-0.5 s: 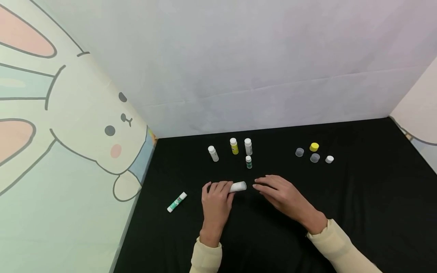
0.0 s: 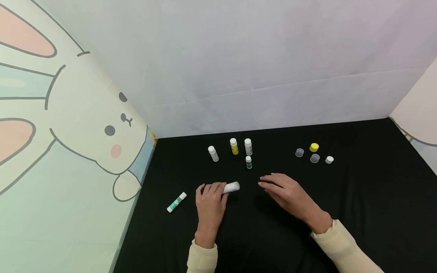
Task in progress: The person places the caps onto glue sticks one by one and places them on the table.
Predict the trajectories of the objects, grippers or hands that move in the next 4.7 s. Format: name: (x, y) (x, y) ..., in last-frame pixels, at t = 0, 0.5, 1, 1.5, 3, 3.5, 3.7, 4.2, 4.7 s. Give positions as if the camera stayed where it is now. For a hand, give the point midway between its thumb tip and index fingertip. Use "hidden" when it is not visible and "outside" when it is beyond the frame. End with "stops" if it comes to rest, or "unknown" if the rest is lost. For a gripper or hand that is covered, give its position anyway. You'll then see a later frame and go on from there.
large white glue stick: (225, 189) (218, 191) (213, 193) (207, 194) (195, 201) (193, 204) (192, 204) (191, 206) (189, 207)
left hand: (228, 190) (221, 191) (215, 193) (210, 195) (196, 202) (193, 206) (193, 207) (191, 209) (189, 211)
right hand: (264, 190) (276, 185) (281, 182) (288, 179) (319, 171) (326, 168) (329, 167) (333, 164) (334, 163)

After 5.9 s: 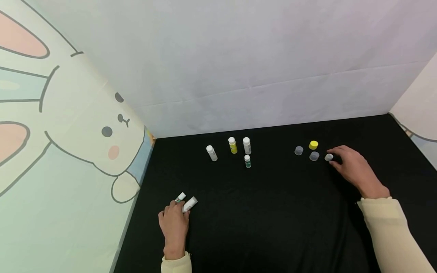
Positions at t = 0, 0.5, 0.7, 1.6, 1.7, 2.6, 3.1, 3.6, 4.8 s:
small white cap: (328, 157) (329, 157) (328, 157) (329, 159) (329, 159) (329, 161) (323, 162) (315, 163) (302, 167)
left hand: (185, 211) (192, 201) (201, 195) (233, 176) (236, 174) (244, 166) (245, 163) (247, 162) (250, 162)
right hand: (334, 159) (333, 160) (332, 160) (333, 161) (333, 161) (332, 164) (326, 165) (317, 166) (304, 171)

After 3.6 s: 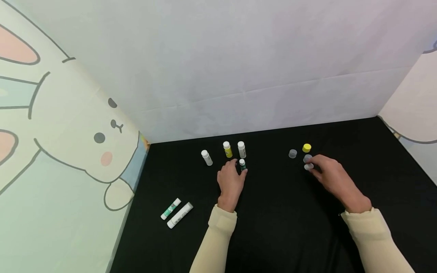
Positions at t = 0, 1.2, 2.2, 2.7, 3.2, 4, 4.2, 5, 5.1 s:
green and white glue stick: (242, 165) (242, 165) (243, 170) (243, 174) (244, 176) (247, 181) (248, 182) stops
small white cap: (309, 166) (296, 170) (291, 174) (284, 176) (278, 178) (271, 180) (269, 181) (262, 184) (261, 184)
left hand: (242, 166) (245, 166) (246, 169) (246, 173) (247, 176) (251, 180) (252, 181) stops
right hand: (310, 169) (298, 174) (292, 178) (285, 180) (280, 181) (274, 184) (272, 185) (264, 189) (264, 189)

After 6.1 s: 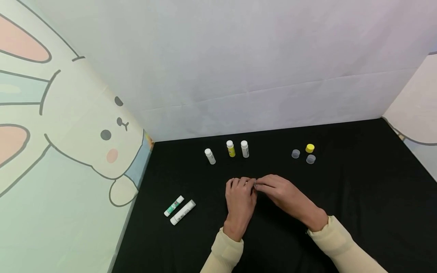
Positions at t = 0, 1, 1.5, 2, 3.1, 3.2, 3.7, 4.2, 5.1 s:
green and white glue stick: (251, 185) (250, 187) (251, 187) hidden hidden hidden (248, 189) (245, 190) (231, 193)
small white cap: hidden hidden hidden hidden hidden hidden hidden (255, 189) (240, 189)
left hand: (257, 185) (258, 187) (257, 188) (258, 188) (258, 191) (258, 190) (254, 190) (253, 191) (236, 193)

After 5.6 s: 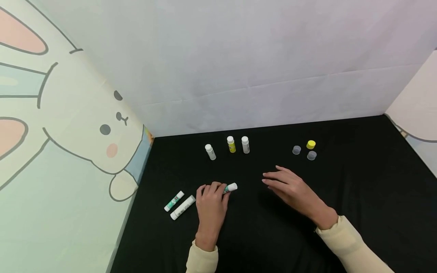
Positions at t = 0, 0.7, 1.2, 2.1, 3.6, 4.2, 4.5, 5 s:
green and white glue stick: (225, 190) (218, 194) (214, 196) (205, 201) (199, 208) (197, 210) stops
small white cap: (233, 187) (226, 190) (222, 191) (212, 196) (205, 204) (203, 205) stops
left hand: (229, 191) (222, 195) (217, 197) (207, 203) (198, 211) (197, 214) stops
right hand: (269, 187) (276, 184) (284, 181) (291, 179) (303, 171) (310, 170) stops

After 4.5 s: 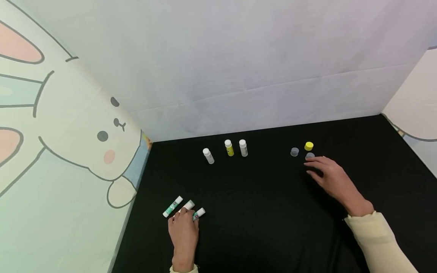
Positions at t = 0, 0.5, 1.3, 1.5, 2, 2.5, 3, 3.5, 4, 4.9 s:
left hand: (194, 221) (193, 221) (197, 213) (200, 207) (205, 192) (207, 180) (209, 172) (210, 168) (210, 163) (208, 159)
right hand: (309, 171) (310, 171) (314, 169) (314, 167) (315, 163) (315, 162) (313, 161) stops

